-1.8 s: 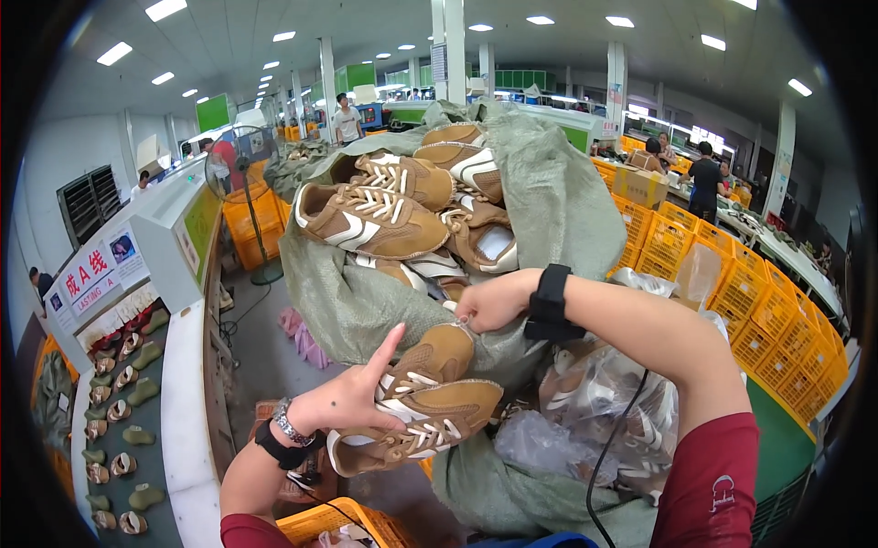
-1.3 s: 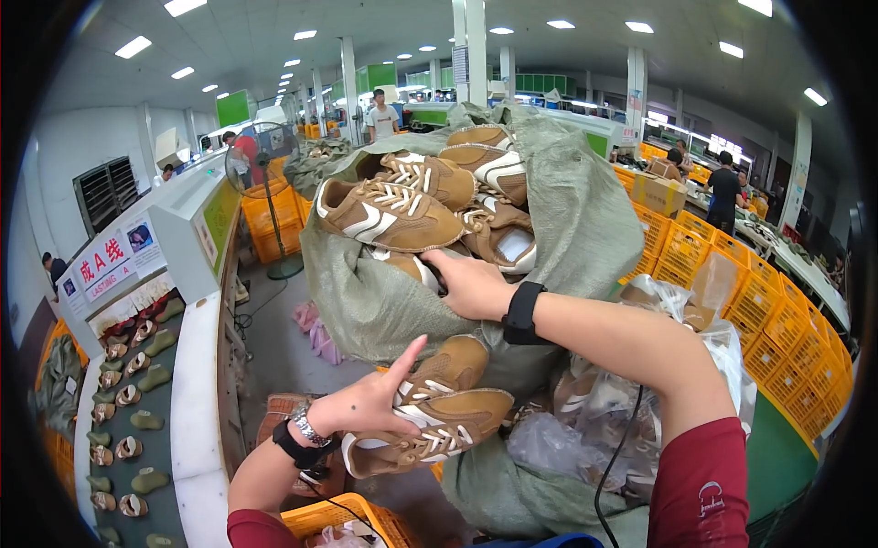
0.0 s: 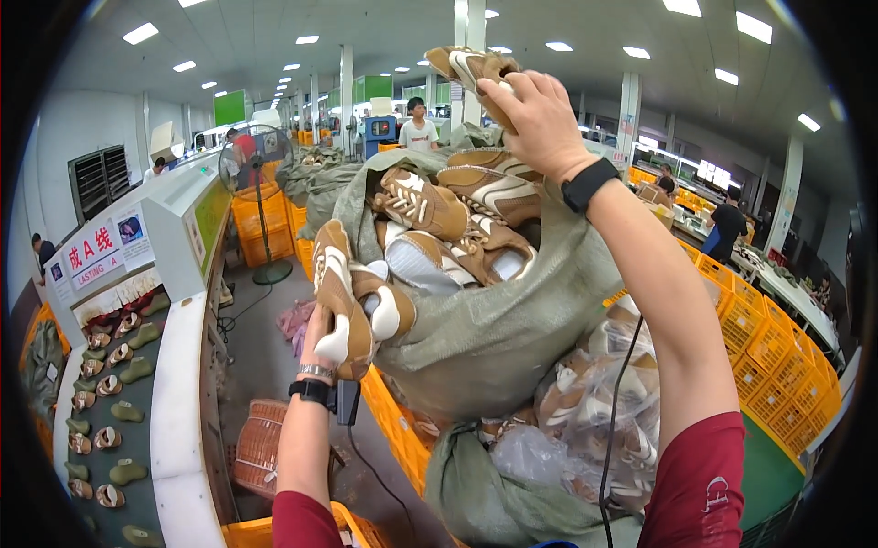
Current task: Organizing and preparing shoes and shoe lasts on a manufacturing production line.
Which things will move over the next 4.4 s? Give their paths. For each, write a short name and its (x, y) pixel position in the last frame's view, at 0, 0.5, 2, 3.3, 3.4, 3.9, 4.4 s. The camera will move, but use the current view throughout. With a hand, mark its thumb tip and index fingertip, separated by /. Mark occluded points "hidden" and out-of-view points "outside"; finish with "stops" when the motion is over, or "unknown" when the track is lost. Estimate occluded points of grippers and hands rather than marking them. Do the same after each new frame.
bunch of brown sneaker uppers: (354, 301) (339, 323) hidden hidden hidden hidden hidden
brown sneaker upper: (477, 79) (497, 144) (512, 151) stops
brown sneaker upper: hidden hidden (401, 169) (428, 192) stops
green woven sack of shoes: (473, 295) (473, 295) (473, 295) (444, 305) (445, 309) (460, 301) (516, 297)
left hand: (324, 302)/(340, 296) (313, 319)/(339, 311) unknown
right hand: (510, 119)/(486, 86) (534, 162)/(511, 131) (404, 182)/(398, 155) (391, 284)/(382, 266) (424, 312)/(408, 290) (568, 313)/(570, 303) (528, 309)/(537, 288)

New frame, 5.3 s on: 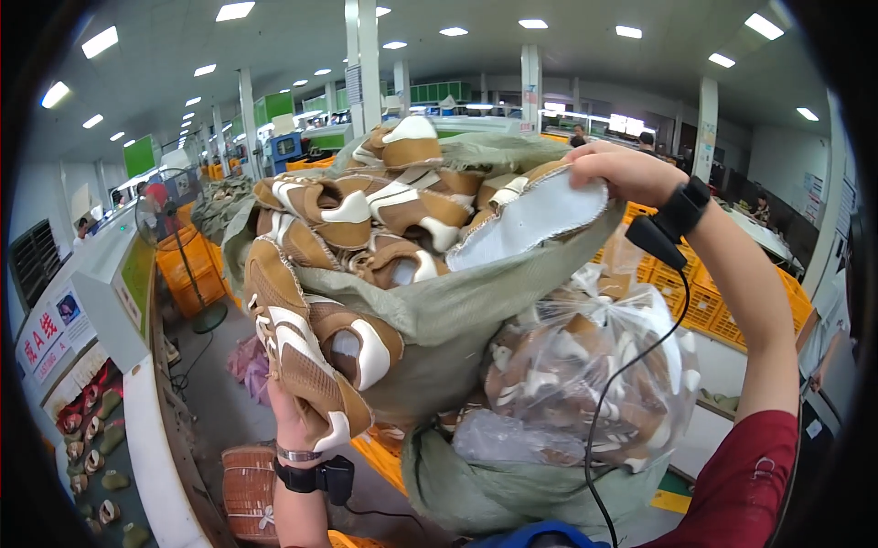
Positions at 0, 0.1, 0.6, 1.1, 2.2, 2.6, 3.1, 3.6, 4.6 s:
bunch of brown sneaker uppers: (318, 342) (322, 343) (292, 392) (293, 374) (327, 383) (334, 450) outside hidden hidden
brown sneaker upper: (528, 216) (549, 210) (351, 407) (338, 395) (339, 388) (347, 459) hidden hidden hidden
brown sneaker upper: hidden hidden (501, 220) (501, 220) (487, 243) (560, 214) outside hidden hidden
left hand: (269, 356)/(290, 339) (271, 356)/(302, 340) (322, 409)/(320, 381) (327, 418)/(297, 388) (312, 406)/(296, 379) (319, 478)/(297, 448) outside unknown
right hand: (574, 179)/(563, 185) (614, 175)/(589, 170) (432, 464)/(395, 466) (417, 454)/(389, 439) (472, 239)/(475, 246) (613, 142)/(591, 153) outside unknown

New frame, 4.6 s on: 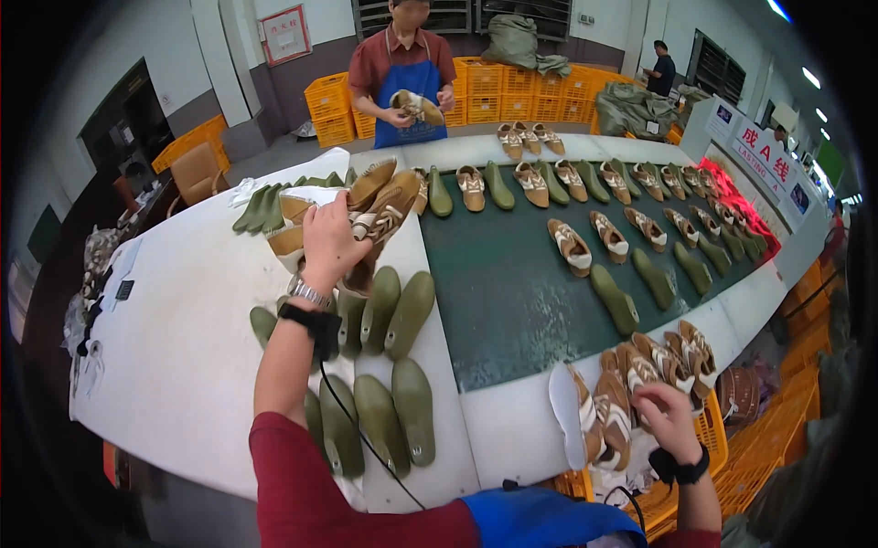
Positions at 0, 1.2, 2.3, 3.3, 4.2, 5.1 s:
bunch of brown sneaker uppers: (354, 219) (369, 251) (369, 251) (369, 251) hidden hidden
green shoe last: (381, 425) (381, 425) (457, 359) (498, 295) stops
green shoe last: (413, 410) (413, 410) (493, 362) (580, 281) stops
brown sneaker upper: hidden hidden hidden hidden (523, 401) (452, 281)
brown sneaker upper: hidden hidden hidden (613, 407) (657, 374) (555, 272)
left hand: (363, 238)/(346, 192) (162, 404)/(158, 328) (457, 384)/(449, 359) (500, 383)/(492, 349) (503, 452)/(518, 440) (400, 295)/(426, 284)
right hand: (643, 403)/(639, 395) (618, 415)/(610, 407) (501, 351)/(503, 347) (606, 335)/(597, 325) (660, 406)/(666, 387) (562, 278)/(564, 273)

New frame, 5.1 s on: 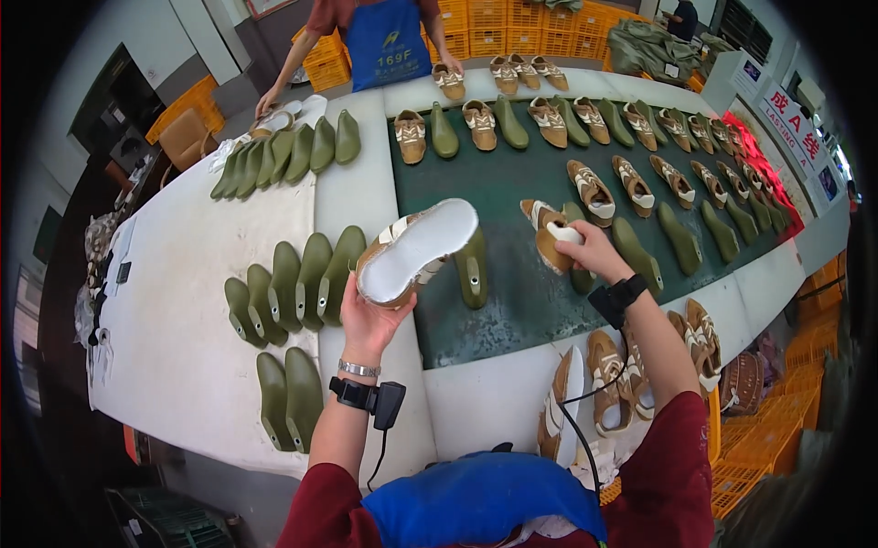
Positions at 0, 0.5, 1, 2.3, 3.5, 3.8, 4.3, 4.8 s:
green shoe last: (274, 400) (274, 400) (274, 400) (304, 393) (377, 365) hidden hidden hidden
green shoe last: (303, 397) (303, 397) (303, 397) (333, 390) (415, 358) hidden hidden hidden
brown sneaker upper: (416, 251) (422, 220) (431, 221) (469, 227) stops
brown sneaker upper: (551, 234) (528, 199) (525, 203) (563, 212) stops
brown sneaker upper: (561, 408) (561, 408) (561, 408) (565, 395) (531, 391) (511, 399) stops
left hand: (354, 270)/(387, 254) (441, 251)/(433, 243) (432, 273)/(428, 256) (321, 410)/(313, 417) (423, 403)/(408, 393) (398, 413)/(367, 385) (381, 379)/(373, 371) (374, 383)/(363, 377)
right hand: (557, 245)/(561, 238) (537, 230)/(538, 217) (540, 243)/(533, 226) (578, 424)/(589, 397) (542, 408)/(535, 370) (523, 430)/(537, 382) (504, 441)/(526, 385) (506, 458)/(520, 411)

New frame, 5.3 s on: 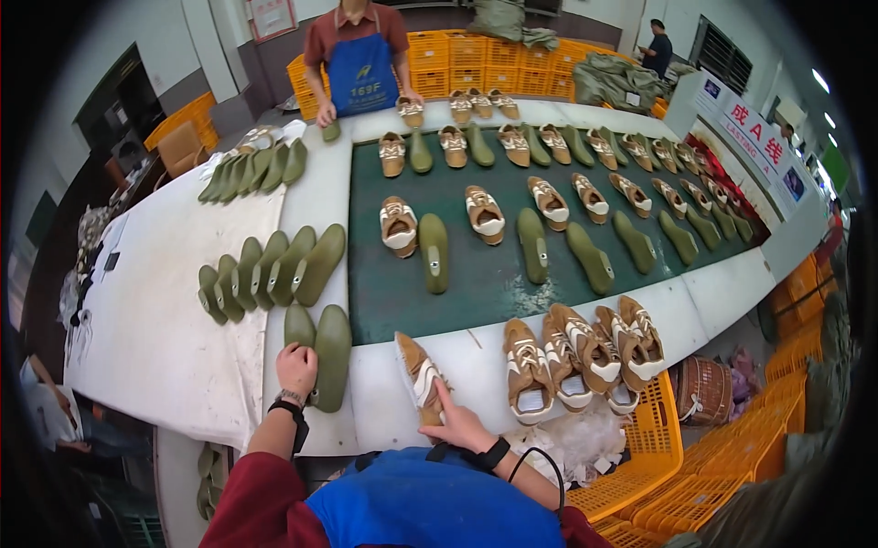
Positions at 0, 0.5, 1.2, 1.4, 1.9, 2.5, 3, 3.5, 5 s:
green shoe last: (299, 342) (306, 353) (306, 353) (306, 353) (306, 353) (306, 353) (303, 350) (303, 351) (335, 362)
green shoe last: (331, 356) (331, 356) (331, 356) (331, 356) (331, 356) (331, 356) (331, 356) (346, 305) (389, 291)
brown sneaker upper: (423, 379) (445, 367) (433, 346) (433, 344) (435, 344) (411, 344) (426, 366) (426, 368) (416, 351)
stool with floral cushion: (278, 529) (278, 529) (330, 534) (335, 532) outside (280, 544) hidden hidden hidden
left hand: (309, 350)/(308, 353) (331, 431)/(316, 413) (389, 522)/(400, 518) (391, 524)/(395, 524) outside (268, 489)/(262, 483) (317, 383)/(309, 349) (312, 380)/(305, 351) (340, 394)/(334, 366)
right hand: (422, 432)/(439, 380) (451, 419)/(451, 364) (451, 386)/(433, 340) (452, 383)/(432, 339) (453, 385)/(434, 339) (410, 382)/(406, 345) (391, 407)/(394, 382) (353, 342)/(355, 310) (418, 409)/(433, 399)

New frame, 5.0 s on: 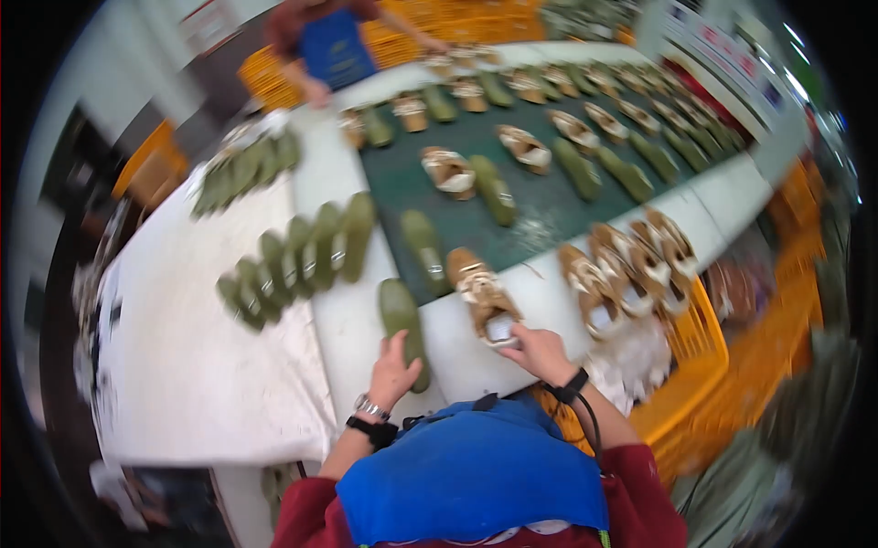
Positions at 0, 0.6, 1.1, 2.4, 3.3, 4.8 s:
brown sneaker upper: (483, 296) (490, 309) (492, 311) (454, 330) (463, 352) (461, 354)
brown sneaker upper: (590, 290) (590, 290) (590, 290) (498, 332) (505, 339) (505, 339)
brown sneaker upper: (627, 264) (627, 264) (627, 264) (559, 316) (604, 300) (604, 300)
brown sneaker upper: hidden hidden hidden (664, 274) (657, 262) (545, 314)
brown sneaker upper: (669, 242) (669, 242) (669, 242) (669, 242) (669, 242) (642, 259)
left hand: (416, 361)/(402, 333) (381, 314)/(362, 289) (342, 277)/(305, 256) (439, 377)/(431, 332) (466, 403)/(452, 390) (467, 404)/(453, 388)
right hand: (503, 352)/(515, 338) (508, 362)/(520, 346) (507, 364)/(520, 349) (522, 353)/(534, 344) (658, 271)/(659, 264) (657, 292)/(657, 295)

